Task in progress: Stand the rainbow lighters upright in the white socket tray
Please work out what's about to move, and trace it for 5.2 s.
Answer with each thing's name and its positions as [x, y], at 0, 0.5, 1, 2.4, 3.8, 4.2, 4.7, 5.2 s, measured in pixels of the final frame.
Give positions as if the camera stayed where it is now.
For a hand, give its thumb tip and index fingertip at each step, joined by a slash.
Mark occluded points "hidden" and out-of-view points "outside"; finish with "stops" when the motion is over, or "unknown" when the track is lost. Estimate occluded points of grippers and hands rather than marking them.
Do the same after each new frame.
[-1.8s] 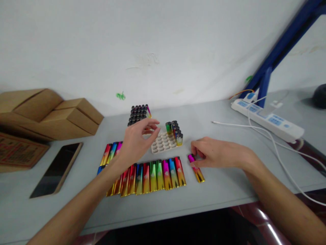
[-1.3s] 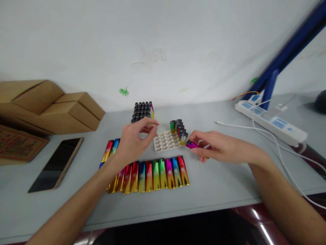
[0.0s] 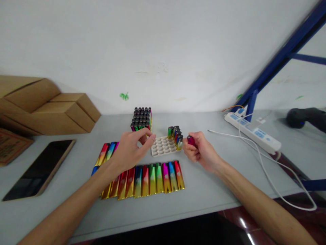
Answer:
magenta and gold lighter: [191, 142] [190, 142] [188, 143] [167, 137] [173, 133] stops
left hand: [155, 136]/[152, 142] [156, 136]/[150, 144] [162, 140]/[156, 147] [170, 139]/[165, 135] [175, 135]/[174, 132] [175, 135]/[168, 132] [178, 136]/[170, 129] [177, 135]/[174, 129]
right hand: [187, 135]/[194, 148] [186, 135]/[193, 149] [186, 130]/[189, 151] [193, 131]/[195, 123] [175, 151]/[177, 135] stops

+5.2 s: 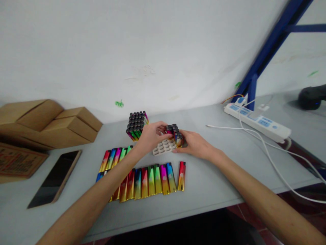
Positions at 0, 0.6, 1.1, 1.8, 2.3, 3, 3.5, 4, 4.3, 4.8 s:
red and gold lighter: [182, 176] [182, 176] [185, 174] [161, 163] [147, 144] [146, 149] [145, 149] [148, 141] [158, 140] [161, 143]
white socket tray: [166, 146] [164, 145] [164, 145] [164, 145] [164, 145] [164, 145] [164, 145] [164, 145] [162, 148] [159, 151]
left hand: [173, 135]/[170, 129] [164, 138]/[160, 129] [164, 145]/[165, 146] [172, 158]/[170, 165] [158, 142]/[149, 153] [157, 146]/[147, 157] [157, 146]/[147, 158] [157, 141]/[158, 142] [163, 141]/[162, 136] [165, 144]/[163, 140]
right hand: [173, 152]/[174, 135] [188, 167]/[187, 159] [188, 177]/[185, 169] [169, 168]/[165, 148] [172, 149]/[176, 152] [179, 135]/[184, 145] [183, 130]/[186, 139] [177, 144]/[176, 122] [173, 155]/[171, 126] [170, 158]/[168, 127]

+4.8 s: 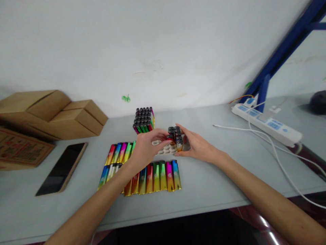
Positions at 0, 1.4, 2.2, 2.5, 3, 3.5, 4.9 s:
blue and gold lighter: [176, 174] [176, 174] [172, 154] [164, 144] [156, 146] [155, 149] [162, 141]
left hand: [173, 141]/[169, 136] [184, 188]/[176, 162] [181, 156]/[179, 144] [172, 144]/[171, 143] [169, 143]/[156, 156] [165, 146]/[154, 158] [166, 141]/[164, 136]
right hand: [175, 155]/[175, 124] [186, 148]/[195, 148] [186, 149]/[195, 149] [186, 148]/[194, 148] [185, 143]/[197, 147] [185, 143]/[197, 147] [177, 158]/[175, 134]

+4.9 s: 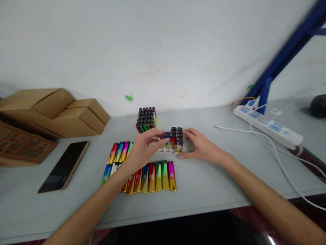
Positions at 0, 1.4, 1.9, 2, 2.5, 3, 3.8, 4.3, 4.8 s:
magenta and gold lighter: [172, 176] [172, 176] [173, 175] [173, 174] [178, 152] [171, 149] [162, 144] [159, 149] [159, 148]
left hand: [169, 141]/[167, 136] [177, 175]/[170, 159] [175, 194]/[171, 161] [175, 192]/[173, 162] [180, 172]/[178, 137] [177, 152]/[174, 133] [172, 144]/[165, 154] [168, 148]/[156, 159] [169, 146]/[157, 159]

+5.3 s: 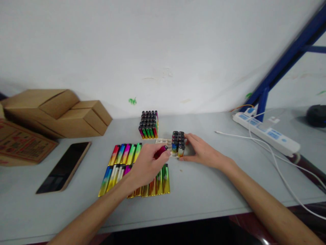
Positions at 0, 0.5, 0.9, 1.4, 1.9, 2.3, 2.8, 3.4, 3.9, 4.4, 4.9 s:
magenta and gold lighter: [161, 151] [164, 140] [168, 144] [173, 148] [174, 149] [174, 148] [179, 146] stops
green and gold lighter: [166, 179] [166, 179] [166, 179] [166, 179] [166, 179] [166, 179] [166, 179] [170, 176] [175, 152] [172, 153] [161, 145]
left hand: [169, 149]/[159, 161] [169, 142]/[168, 145] [173, 148]/[173, 143] [177, 152]/[172, 147] [178, 153]/[174, 149] [179, 154]/[168, 153] [170, 183]/[166, 165] [170, 194]/[174, 165] [180, 167]/[184, 143] [179, 152]/[173, 134] [170, 143]/[168, 150]
right hand: [180, 160]/[179, 138] [180, 160]/[178, 138] [180, 160]/[178, 138] [179, 160]/[178, 138] [179, 160]/[178, 137] [180, 160]/[179, 135] [184, 155]/[183, 130] stops

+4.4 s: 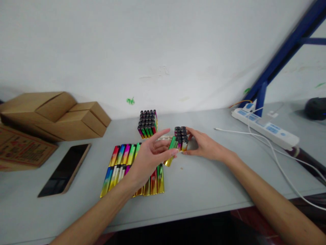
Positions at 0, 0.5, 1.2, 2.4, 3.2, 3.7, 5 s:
green and gold lighter: [171, 151] [161, 143] [157, 148] [158, 147] [170, 138] [171, 138] [172, 135]
left hand: [179, 150]/[173, 132] [170, 142]/[168, 148] [166, 144]/[154, 158] [166, 144]/[155, 157] [171, 141]/[171, 136] [172, 138]/[172, 135] [166, 195]/[164, 168]
right hand: [184, 153]/[181, 128] [185, 153]/[182, 130] [185, 153]/[181, 130] [185, 153]/[182, 133] [186, 160]/[183, 141] [186, 161]/[182, 140] [186, 156]/[182, 136]

